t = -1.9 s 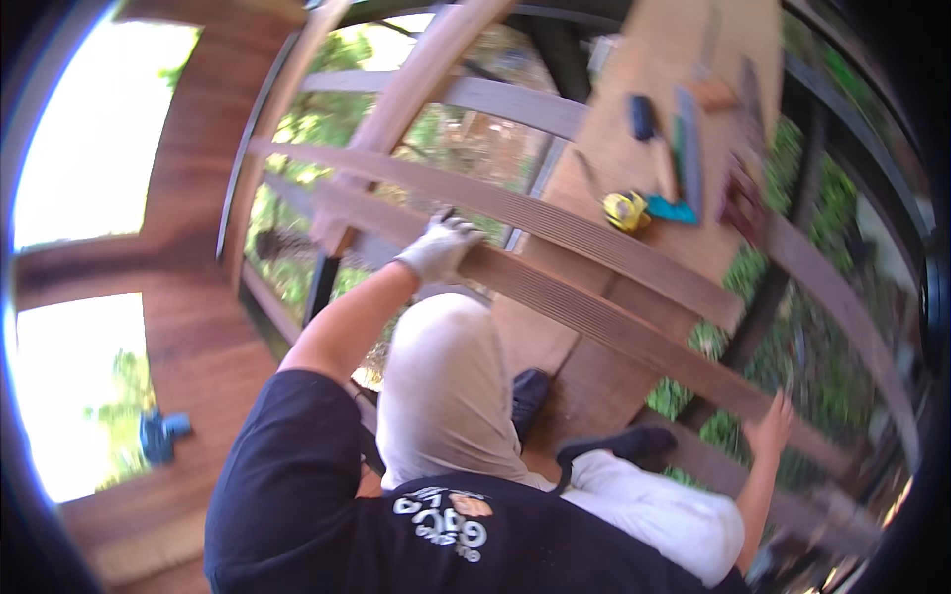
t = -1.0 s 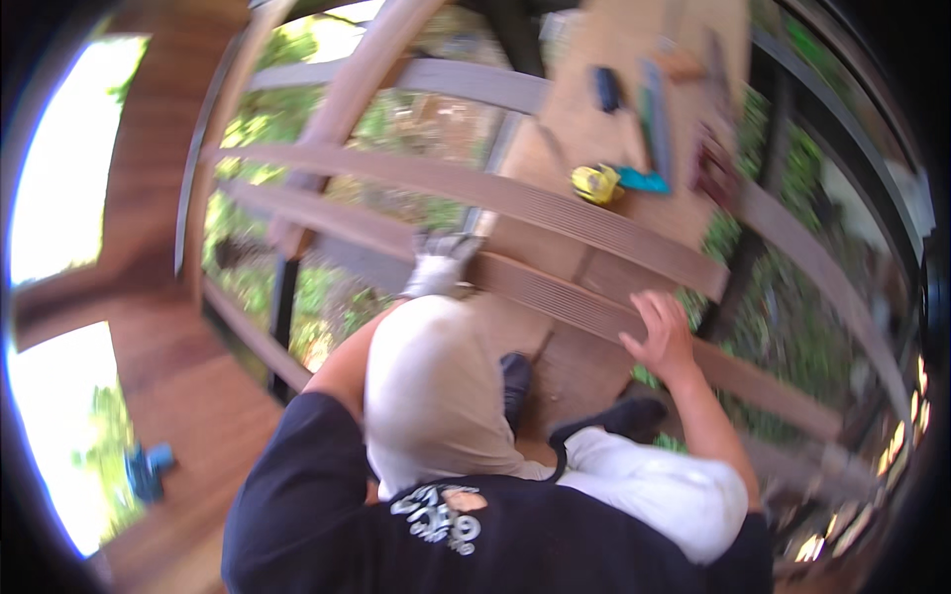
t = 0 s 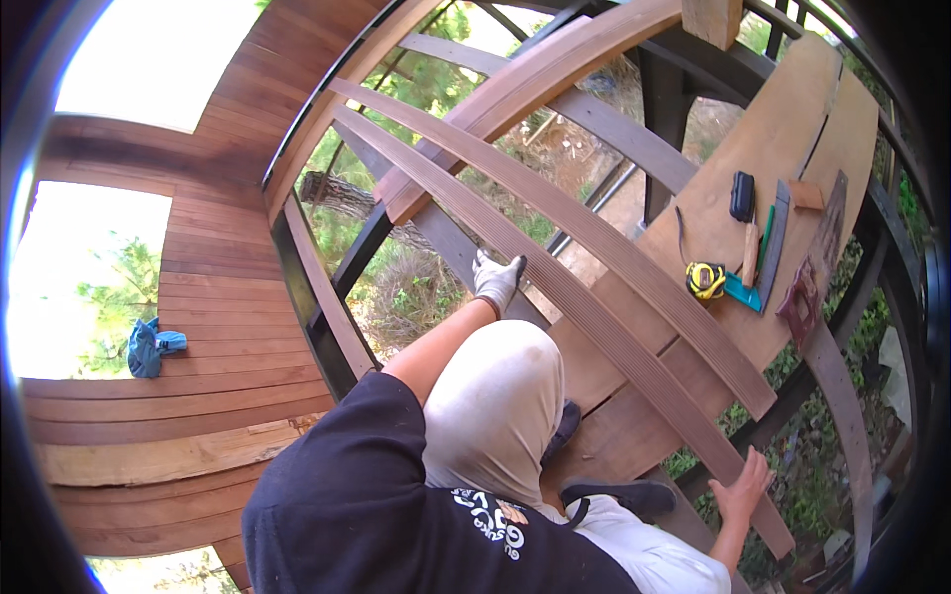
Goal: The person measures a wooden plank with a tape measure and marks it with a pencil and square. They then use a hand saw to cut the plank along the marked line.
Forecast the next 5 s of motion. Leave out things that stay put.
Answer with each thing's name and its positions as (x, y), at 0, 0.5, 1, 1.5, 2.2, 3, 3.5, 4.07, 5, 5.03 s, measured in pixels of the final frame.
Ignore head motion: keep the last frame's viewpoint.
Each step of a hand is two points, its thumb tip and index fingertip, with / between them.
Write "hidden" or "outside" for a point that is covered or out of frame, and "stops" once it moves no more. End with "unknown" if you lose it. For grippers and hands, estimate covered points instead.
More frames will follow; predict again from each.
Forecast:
long grooved wooden plank: (547, 278) (572, 301) (553, 261) (548, 254) (548, 254) (548, 253) (552, 257) (576, 271) (590, 288) (587, 288)
left hand: (521, 258)/(478, 249) (475, 240)/(476, 240) (523, 242)/(519, 232) (514, 206)/(497, 220) (522, 210)/(517, 218) (521, 210)/(521, 220) (519, 209)/(514, 222) (521, 206)/(517, 215) (568, 311)/(567, 258) (565, 313)/(567, 258)
right hand: (717, 486)/(755, 448) (743, 450)/(766, 426) (752, 482)/(776, 458) (740, 472)/(766, 446) (748, 478)/(772, 454) (757, 473)/(779, 446) (755, 475)/(779, 447) (752, 471)/(779, 438) (749, 341)/(758, 309) (736, 328)/(741, 299)

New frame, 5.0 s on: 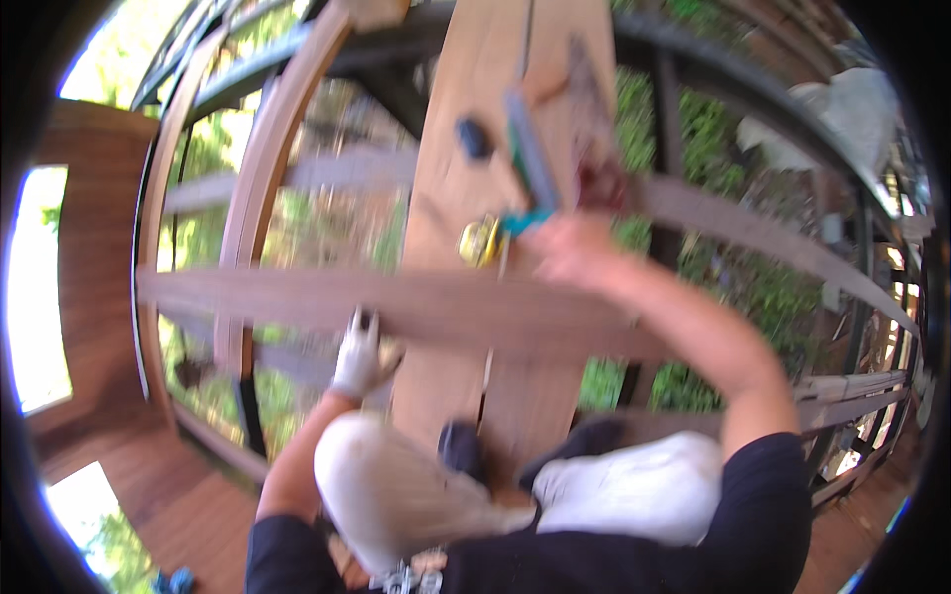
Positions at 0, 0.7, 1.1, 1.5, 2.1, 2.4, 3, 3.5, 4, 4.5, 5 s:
long grooved wooden plank: (404, 322) (367, 321) stops
yellow tape measure: (481, 241) (445, 264) (418, 282) (446, 338) (455, 310) (428, 317) (454, 336) (574, 320) (489, 336) (580, 320) (515, 334)
left hand: (403, 354)/(374, 310) (389, 368)/(369, 317) (396, 303)/(392, 286) (458, 324)/(477, 307) (440, 321)/(445, 286) (408, 319)/(417, 312) (418, 317)/(418, 311) (250, 280)/(258, 271) (403, 301)/(420, 296) (244, 299)/(258, 288) (328, 303)/(340, 298)
right hand: (548, 264)/(537, 236) (461, 256)/(456, 246) (441, 305)/(403, 262) (468, 304)/(463, 260) (464, 302)/(461, 289) (419, 331)/(434, 315) (432, 337)/(450, 311) (532, 320)/(539, 317) (451, 323)/(459, 324) (532, 318)/(534, 315) (481, 323)/(486, 317)

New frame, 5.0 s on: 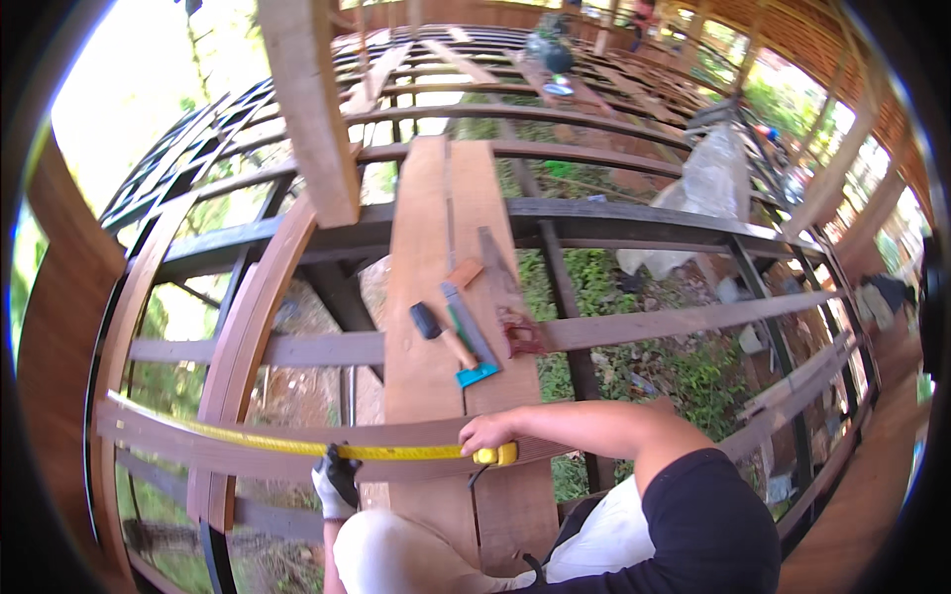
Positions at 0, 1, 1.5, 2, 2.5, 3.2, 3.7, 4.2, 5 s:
yellow tape measure: (495, 453) (465, 453) (481, 450) (472, 455) (541, 443) (614, 428) (606, 420) (602, 419) (595, 413)
left hand: (327, 448)/(336, 445) (265, 443)/(273, 441) (259, 442)/(265, 439) (252, 445)/(260, 443) (295, 438)/(279, 428) (415, 448)/(401, 411) (418, 432)/(418, 403) (512, 444)/(513, 423) (511, 428)/(511, 416)
right hand: (463, 456)/(463, 454) (439, 447)/(445, 450) (457, 447)/(466, 453) (450, 449)/(461, 452) (516, 438)/(522, 439) (602, 417)/(610, 408) (599, 420)/(609, 415) (598, 420)/(608, 414) (596, 411)/(604, 416)

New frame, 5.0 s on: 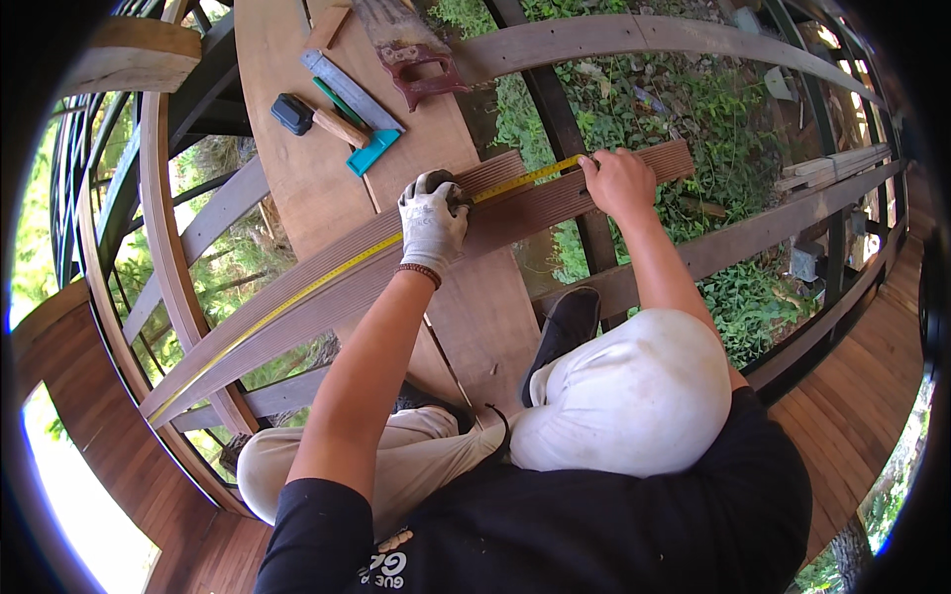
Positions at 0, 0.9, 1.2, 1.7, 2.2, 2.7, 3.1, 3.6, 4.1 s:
yellow tape measure: (585, 165) (623, 189) (627, 194) (654, 229) (633, 243) (643, 243) (645, 242) (638, 200) (593, 163)
left hand: (462, 209)/(457, 192) (449, 211)/(442, 197) (362, 243)/(362, 237) (291, 332)/(290, 326) (266, 343)/(267, 340) (272, 328)/(272, 323) (273, 328)/(275, 324) (270, 317)/(269, 305) (289, 316)/(280, 291)
right hand: (587, 161)/(601, 165) (601, 148)/(616, 150) (607, 151)/(613, 149) (636, 172)/(643, 171) (618, 188)/(625, 187) (630, 189)/(638, 189) (631, 187)/(640, 189) (618, 157)/(630, 158) (582, 134)/(598, 142)

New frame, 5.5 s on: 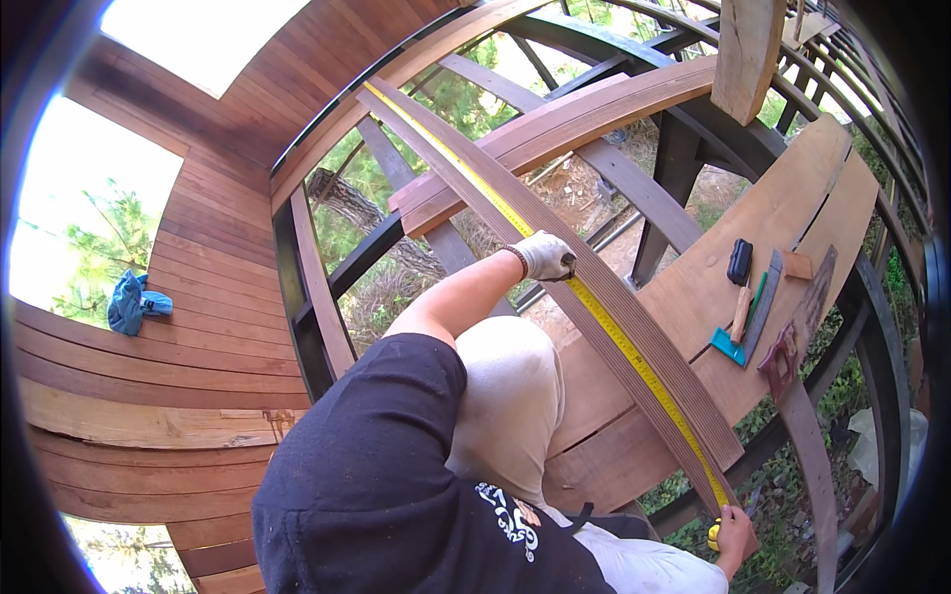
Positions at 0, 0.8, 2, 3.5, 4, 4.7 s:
yellow tape measure: (716, 535) (720, 536) (721, 508) (710, 498) (713, 491) (627, 393)
left hand: (566, 270)/(565, 266) (567, 289)/(571, 283) (683, 444)/(717, 412) (687, 449)/(719, 418) (689, 451)/(721, 419) (674, 451)/(703, 423)
right hand: (727, 508)/(727, 515) (725, 514)/(728, 518) (718, 499)/(726, 508) (692, 499)/(726, 486) (705, 484)/(732, 472) (728, 293)/(725, 297)

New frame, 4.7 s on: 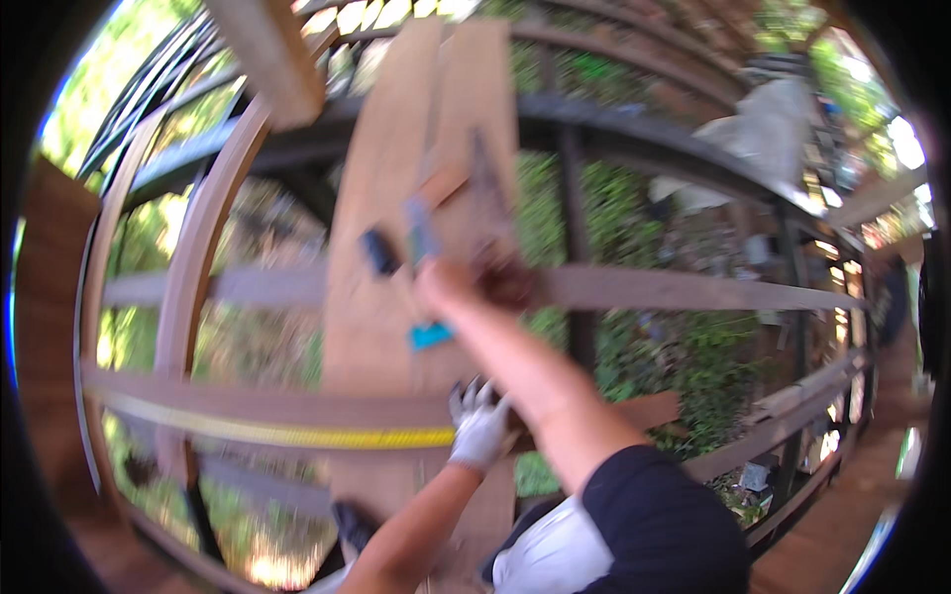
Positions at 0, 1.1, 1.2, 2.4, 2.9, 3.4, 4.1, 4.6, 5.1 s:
yellow tape measure: (423, 437) (576, 439) (578, 439) (606, 427) stops
green pencil: hidden (579, 422) (583, 427) (613, 407) (600, 447) (581, 457) stops
left hand: (516, 430)/(513, 388) (510, 427)/(511, 382) (513, 427)/(514, 381) (529, 425)/(531, 414) stops
right hand: (427, 267)/(431, 272) (565, 457)/(596, 416) (568, 460)/(599, 418) (599, 431)/(627, 407) (574, 438)/(577, 437) (562, 440)/(566, 431) stops

